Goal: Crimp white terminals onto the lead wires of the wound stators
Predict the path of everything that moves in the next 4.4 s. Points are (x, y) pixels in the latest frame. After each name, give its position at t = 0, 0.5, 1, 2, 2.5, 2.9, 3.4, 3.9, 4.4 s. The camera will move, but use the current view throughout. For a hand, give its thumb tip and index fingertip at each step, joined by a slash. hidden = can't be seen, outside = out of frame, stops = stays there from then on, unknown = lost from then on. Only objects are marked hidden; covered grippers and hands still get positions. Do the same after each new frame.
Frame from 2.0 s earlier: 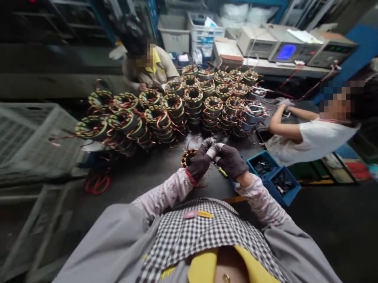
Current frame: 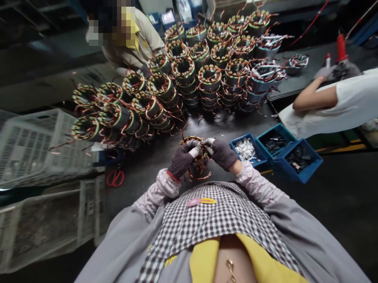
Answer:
wound stator with lead wires: (193, 150) (196, 151) (195, 151) (194, 151) (195, 151) (197, 150) (194, 151) (200, 148) (198, 149)
left hand: (205, 148)/(201, 148) (203, 148)/(196, 149) (205, 149)/(199, 149) (205, 150)/(199, 149) (204, 151)/(199, 150) (210, 150)/(204, 147) (204, 151)/(195, 145) (206, 152)/(197, 143) (197, 147)/(192, 140)
right hand: (204, 149)/(202, 148) (219, 157)/(218, 157) (213, 155)/(213, 155) (216, 161)/(215, 160) (212, 158)/(212, 156) (219, 150)/(218, 150) (214, 158)/(213, 158) (221, 150)/(220, 145) (218, 162)/(219, 162)

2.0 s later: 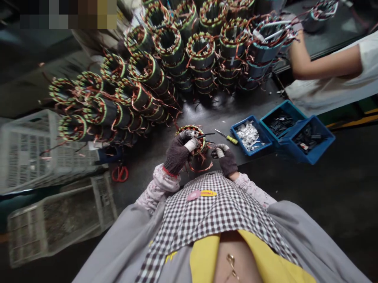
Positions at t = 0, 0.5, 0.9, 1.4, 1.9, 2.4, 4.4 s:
left hand: (202, 139)/(195, 139) (200, 141)/(195, 140) (206, 140)/(200, 136) (200, 141)/(191, 134) (202, 142)/(192, 133) (192, 137)/(187, 129) (184, 139)/(182, 130)
right hand: (216, 149)/(215, 147) (212, 147)/(212, 144) (217, 138)/(217, 138) (214, 145)/(213, 145) (220, 137)/(219, 132) (219, 149)/(219, 149) (204, 138)/(202, 136)

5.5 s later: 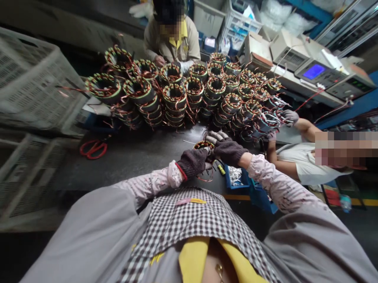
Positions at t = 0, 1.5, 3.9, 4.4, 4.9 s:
wound stator with lead wires: (204, 151) (208, 153) (205, 152) (160, 148) (161, 150)
left hand: (210, 164)/(208, 155) (196, 162)/(190, 163) (206, 172)/(203, 168) (167, 157)/(165, 154) (198, 152)/(198, 144)
right hand: (213, 154)/(210, 154) (212, 148)/(210, 145) (211, 143)/(213, 136) (214, 161)/(213, 156) (202, 154)/(202, 153)

